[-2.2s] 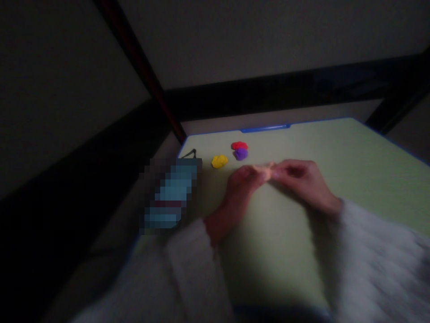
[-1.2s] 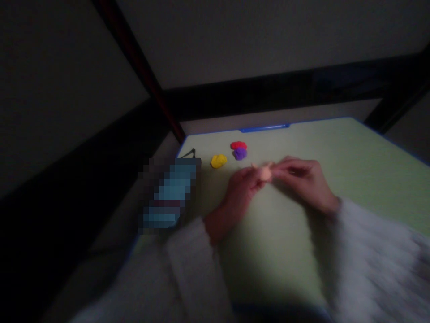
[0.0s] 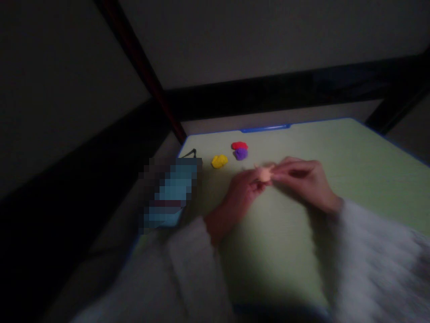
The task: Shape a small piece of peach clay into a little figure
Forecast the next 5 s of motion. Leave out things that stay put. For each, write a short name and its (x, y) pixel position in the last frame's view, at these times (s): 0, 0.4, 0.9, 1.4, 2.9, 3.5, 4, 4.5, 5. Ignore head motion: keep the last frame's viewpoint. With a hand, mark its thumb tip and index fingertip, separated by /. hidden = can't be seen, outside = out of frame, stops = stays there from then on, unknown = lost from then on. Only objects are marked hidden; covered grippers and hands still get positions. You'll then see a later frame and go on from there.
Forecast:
peach clay figure: (264, 174) (266, 175) (267, 175) (267, 172) (265, 171) (266, 168) (267, 167) (270, 170) (276, 168)
left hand: (267, 170)/(268, 170) (264, 170)/(265, 170) (266, 171)/(265, 172) (265, 170)/(265, 170) (270, 178)/(264, 170) (269, 176)/(264, 169) (272, 174)/(262, 166) (278, 183)/(263, 168) (265, 171)/(265, 173)
right hand: (271, 177)/(272, 176) (270, 182)/(272, 174) (270, 178)/(273, 176) (273, 172)/(274, 171) (265, 179)/(263, 170) (266, 177)/(264, 172) (271, 171)/(272, 167) (274, 169)/(271, 169) (279, 164)/(277, 168)

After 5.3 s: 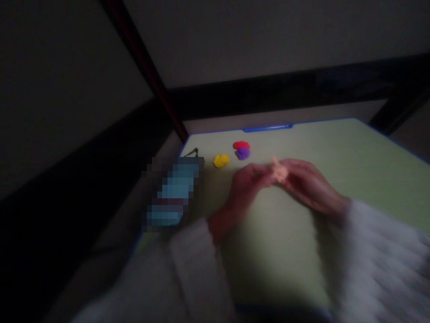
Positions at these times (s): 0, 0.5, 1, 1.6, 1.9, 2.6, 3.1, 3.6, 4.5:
peach clay figure: (279, 171) (275, 171) (275, 172) (277, 173) (278, 174) (271, 170) stops
left hand: (275, 176)/(270, 175) (275, 175)/(269, 170) (274, 177)/(277, 171) (279, 177)/(282, 172) (279, 177)/(284, 174) (276, 176)/(274, 170) (279, 177)/(270, 169) stops
right hand: (279, 167)/(279, 171) (280, 170)/(277, 165) (279, 173)/(277, 169) (281, 168)/(283, 175) (282, 167)/(285, 175) (281, 168)/(281, 171) (278, 170)/(279, 176) (285, 161)/(283, 170) (279, 169)/(277, 174)

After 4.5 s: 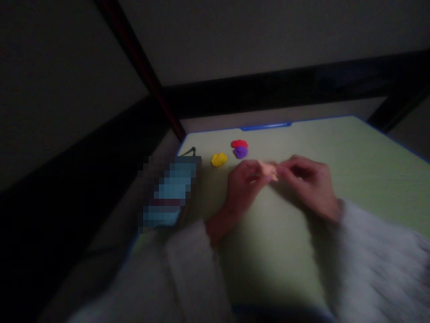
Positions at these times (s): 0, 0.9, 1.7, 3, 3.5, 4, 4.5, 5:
peach clay figure: (268, 170) (273, 174) stops
left hand: (276, 177)/(267, 169) (273, 176)/(276, 177) (274, 176)/(276, 175) (271, 174)/(272, 174) (271, 178)/(273, 178) (274, 177)/(275, 175) (273, 174)/(276, 174) (277, 183)/(279, 176)

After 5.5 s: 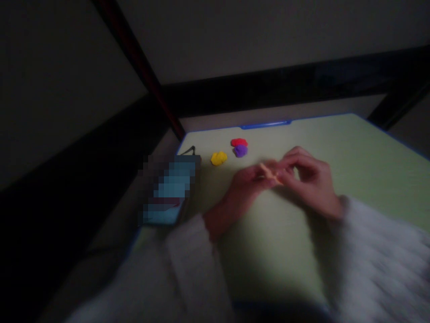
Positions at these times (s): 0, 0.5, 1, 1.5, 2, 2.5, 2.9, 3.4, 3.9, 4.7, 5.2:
peach clay figure: (271, 174) (270, 173) (274, 171) (274, 174) (269, 170) (267, 172) (266, 166) (270, 165) (270, 171) stops
left hand: (278, 183)/(276, 179) (276, 178)/(278, 174) (273, 173)/(278, 172) (277, 179)/(280, 177) (273, 178)/(271, 166) (271, 181)/(265, 166) (269, 172)/(270, 164) (267, 163)/(270, 166) (266, 169)/(271, 165) (267, 170)/(274, 166) (269, 171)/(274, 166)
right hand: (276, 173)/(276, 171) (276, 171)/(275, 171) (284, 162)/(283, 163) (279, 166)/(281, 167) (282, 162)/(280, 161) (268, 174)/(273, 169) (278, 166)/(274, 162) (274, 174)/(275, 162) (275, 178)/(275, 164) (276, 175)/(273, 172) (280, 171)/(278, 174)

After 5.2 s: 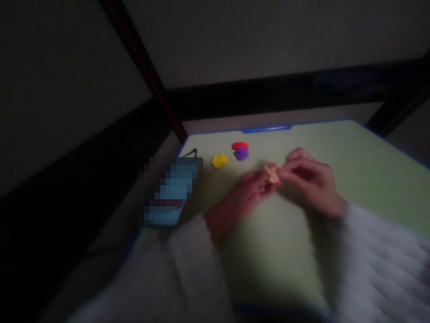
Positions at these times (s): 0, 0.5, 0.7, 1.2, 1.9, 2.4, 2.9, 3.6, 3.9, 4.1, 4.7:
left hand: (270, 174)/(275, 170) (270, 173)/(270, 170) (271, 175)/(269, 173) (275, 176)/(272, 173) (274, 175)/(272, 173) (272, 177)/(270, 173) (270, 179)/(268, 168) (267, 175)/(269, 172) (275, 180)/(274, 176) (277, 179)/(276, 173) (265, 177)/(260, 192)
right hand: (280, 174)/(279, 177) (277, 173)/(276, 166) (276, 172)/(275, 168) (278, 172)/(279, 170) (277, 171)/(279, 171) (277, 171)/(277, 170) (284, 159)/(280, 172) (271, 185)/(269, 171) (269, 188)/(269, 171) (269, 184)/(275, 171) (272, 186)/(272, 176)

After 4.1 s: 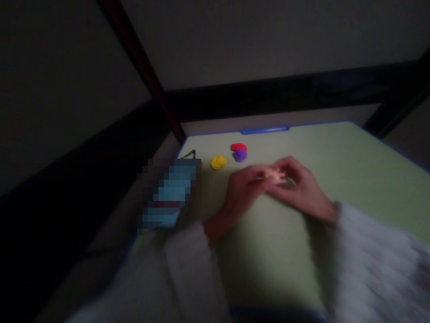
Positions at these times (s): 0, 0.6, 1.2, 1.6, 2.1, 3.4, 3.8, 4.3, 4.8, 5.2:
peach clay figure: (273, 175) (272, 178) (272, 176) (273, 177) (271, 177) (271, 176) (270, 178) (271, 178) (271, 179) (270, 187)
left hand: (275, 181)/(274, 175) (264, 179)/(258, 193) (258, 175)/(256, 191) (263, 175)/(262, 190) (257, 176)/(259, 187) (255, 174)/(257, 188) (259, 172)/(254, 188) (260, 173)/(256, 189) unknown
right hand: (267, 186)/(273, 172) (270, 187)/(270, 177) (270, 185)/(272, 178) (270, 186)/(272, 179) (269, 186)/(271, 179) (266, 183)/(267, 174) (268, 189)/(264, 175) (271, 187)/(265, 174) (276, 184)/(268, 176) (277, 190)/(268, 175)

